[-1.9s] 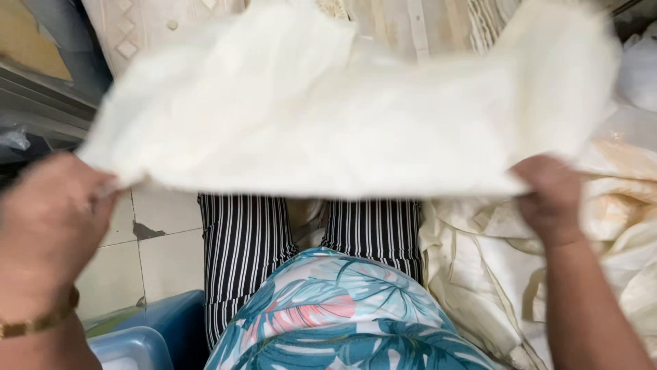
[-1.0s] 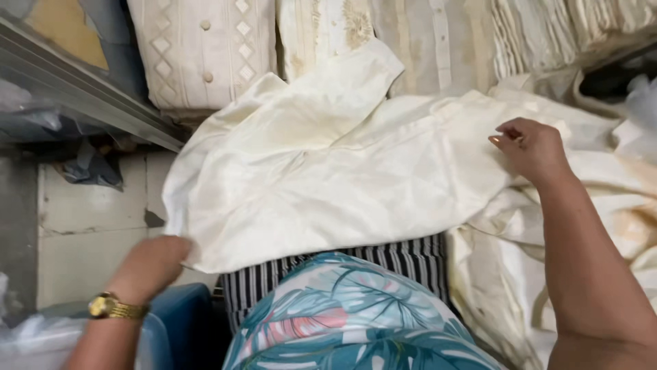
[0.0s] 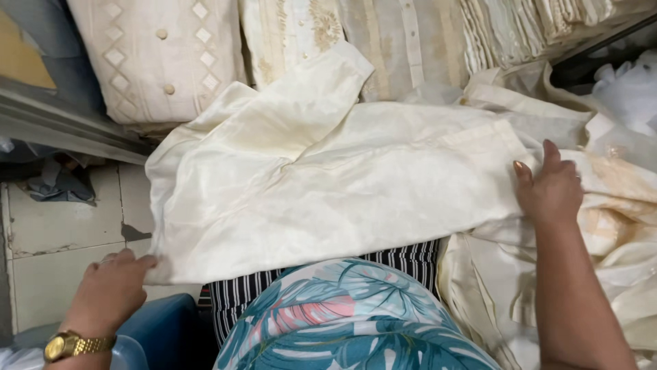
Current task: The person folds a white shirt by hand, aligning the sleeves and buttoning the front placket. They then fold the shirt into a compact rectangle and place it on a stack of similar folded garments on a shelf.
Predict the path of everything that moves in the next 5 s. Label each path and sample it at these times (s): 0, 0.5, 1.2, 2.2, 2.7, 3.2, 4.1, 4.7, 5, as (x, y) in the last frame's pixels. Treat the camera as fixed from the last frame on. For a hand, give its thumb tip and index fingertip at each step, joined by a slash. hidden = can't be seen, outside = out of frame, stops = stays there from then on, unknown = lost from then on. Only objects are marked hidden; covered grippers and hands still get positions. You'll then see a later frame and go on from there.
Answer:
cream shirt with gold embroidery: (328, 185) (330, 171) (328, 182) (330, 185) (323, 181) (331, 183) (338, 177) stops
left hand: (127, 288)/(151, 269) (254, 254)/(250, 224) (252, 133)/(251, 114) (315, 153)/(314, 160) (223, 222)/(227, 218) (238, 260)/(237, 259) (311, 142)/(312, 144) (326, 144)/(327, 148) (288, 136)/(294, 137)
right hand: (520, 169)/(551, 150) (441, 191)/(437, 163) (454, 152)/(458, 137) (340, 153)/(315, 147) (403, 163)/(409, 160) (445, 213)/(442, 214) (401, 185)/(403, 186) (344, 150)/(337, 140) (414, 119)/(411, 116)

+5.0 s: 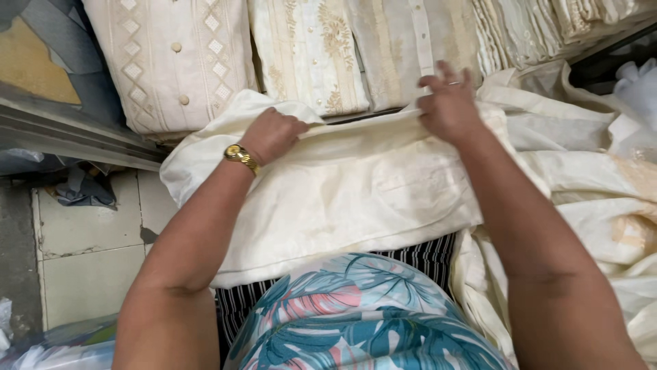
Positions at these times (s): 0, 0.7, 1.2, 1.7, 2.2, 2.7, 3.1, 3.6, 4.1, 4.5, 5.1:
cream shirt with gold embroidery: (349, 185) (352, 192) (344, 200) (331, 201) (362, 205) (363, 205) (353, 203) stops
left hand: (298, 142)/(304, 143) (291, 203)/(297, 207) (312, 250)/(303, 253) (307, 268)/(302, 248) (304, 253)/(310, 246) (308, 255)/(299, 253) (307, 254)/(300, 251) (306, 251)/(297, 249) (301, 249)/(294, 250) stops
right hand: (424, 123)/(421, 120) (527, 187)/(526, 178) (362, 164)/(353, 151) (443, 141)/(471, 118) (534, 227)/(564, 204) (531, 167)/(537, 149) (498, 148)/(501, 137) (489, 172)/(490, 155) (542, 161)/(551, 160) (408, 185)/(396, 185) (515, 252)/(521, 238)

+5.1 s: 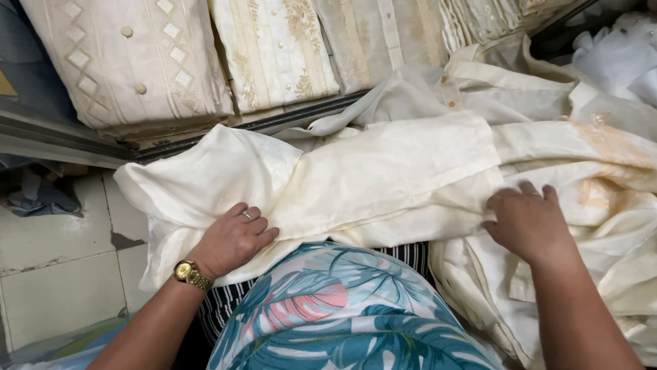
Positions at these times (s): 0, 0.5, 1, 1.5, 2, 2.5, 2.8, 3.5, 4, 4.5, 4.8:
cream shirt with gold embroidery: (328, 190) (314, 200) (300, 208) (316, 184) (303, 196) (308, 195) (314, 196) (296, 194) (194, 231) (209, 210) (152, 221)
left hand: (275, 241)/(272, 240) (280, 246)/(273, 246) (231, 234)/(242, 220) (198, 238)/(208, 181) (157, 231)/(151, 231) (210, 224)/(209, 169) (249, 262)/(254, 229) (245, 258)/(242, 218) (233, 303)/(145, 238) (161, 266)/(141, 254) (155, 273)/(138, 251)
right hand: (487, 223)/(492, 209) (317, 182)/(308, 164) (231, 192)/(229, 184) (234, 226)/(235, 220) (393, 150)/(398, 147) (404, 155)/(396, 140) (410, 164)/(419, 123) (422, 168)/(439, 117) (191, 216)/(176, 143) (167, 233)/(134, 179) (187, 210)/(136, 188)

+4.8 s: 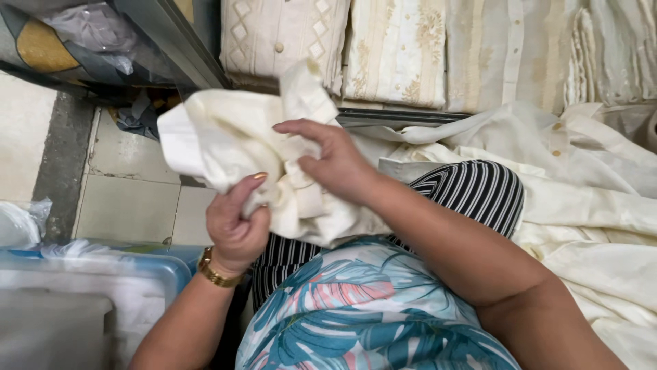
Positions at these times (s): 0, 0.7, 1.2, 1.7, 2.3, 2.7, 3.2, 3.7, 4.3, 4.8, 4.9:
cream shirt with gold embroidery: (277, 164) (396, 150) (385, 175) (398, 100) (420, 97) (419, 112) (399, 137) (456, 197) outside (399, 24) (399, 24)
left hand: (260, 210)/(261, 186) (386, 137)/(376, 51) (378, 152)/(357, 109) (407, 49)/(371, 40) (387, 120)/(378, 108) (386, 155)/(385, 147) (369, 177)/(363, 158) (389, 193)/(402, 169) outside (367, 77)/(364, 42) (369, 77)/(366, 45)
right hand: (306, 166)/(279, 132) (437, 121)/(422, 108) (419, 162)/(392, 132) (442, 106)/(444, 94) (446, 120)/(431, 120) (460, 129)/(442, 130) (446, 163)/(464, 131) (525, 176)/(508, 139) outside (429, 83)/(450, 59) (430, 84)/(451, 61)

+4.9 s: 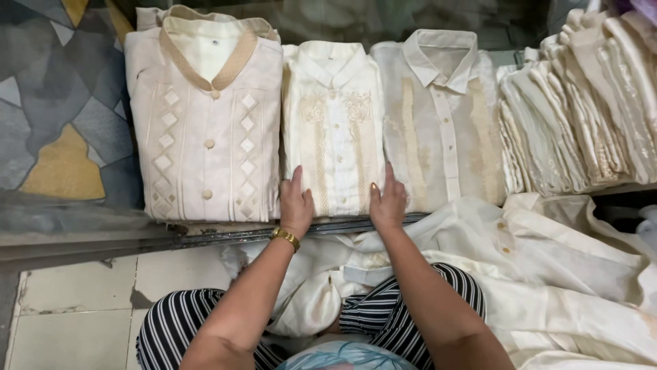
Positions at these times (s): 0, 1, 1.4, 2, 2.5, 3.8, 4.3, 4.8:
white shirt with peach embroidery: (580, 308) (580, 308) (580, 308) (580, 308) (580, 308) outside outside outside
left hand: (310, 191)/(301, 163) (244, 148)/(224, 119) (239, 147)/(213, 124) (253, 225)/(237, 186) (269, 230)/(253, 188) (280, 264)/(276, 239) (344, 281)/(349, 254) (451, 343)/(452, 312)
right hand: (373, 187)/(389, 164) (380, 175)/(380, 151) (386, 159)/(387, 137) (446, 258)/(457, 221) (436, 309)/(441, 285) (545, 338)/(565, 317) outside outside

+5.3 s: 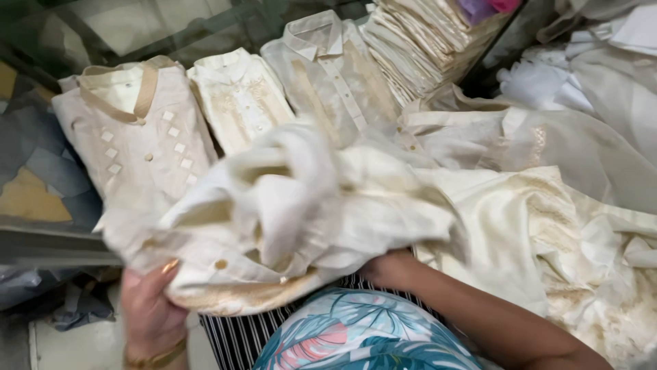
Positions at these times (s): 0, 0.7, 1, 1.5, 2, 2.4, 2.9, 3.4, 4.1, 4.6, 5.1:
white shirt with peach embroidery: (287, 221) (318, 235) (324, 250) (320, 248) (333, 233) (339, 234) (335, 232) (336, 234) (335, 229) stops
left hand: (183, 271)/(170, 238) (195, 269)/(184, 256) (199, 268)/(191, 260) (177, 274)/(165, 277) (93, 314)/(85, 311) (168, 284)/(157, 277) (314, 281)/(315, 277) (315, 282)/(309, 284) (317, 281)/(312, 283) (321, 267)/(313, 260) (326, 260)/(323, 262)
right hand: (361, 280)/(361, 274) (432, 224)/(425, 209) (447, 248)/(441, 242) (351, 190)/(359, 164) (525, 141)/(528, 144) (453, 181)/(464, 176) (334, 205)/(322, 187) (318, 261)/(316, 239) (315, 254)/(316, 252) (316, 240)/(317, 242) (315, 245)/(318, 247)

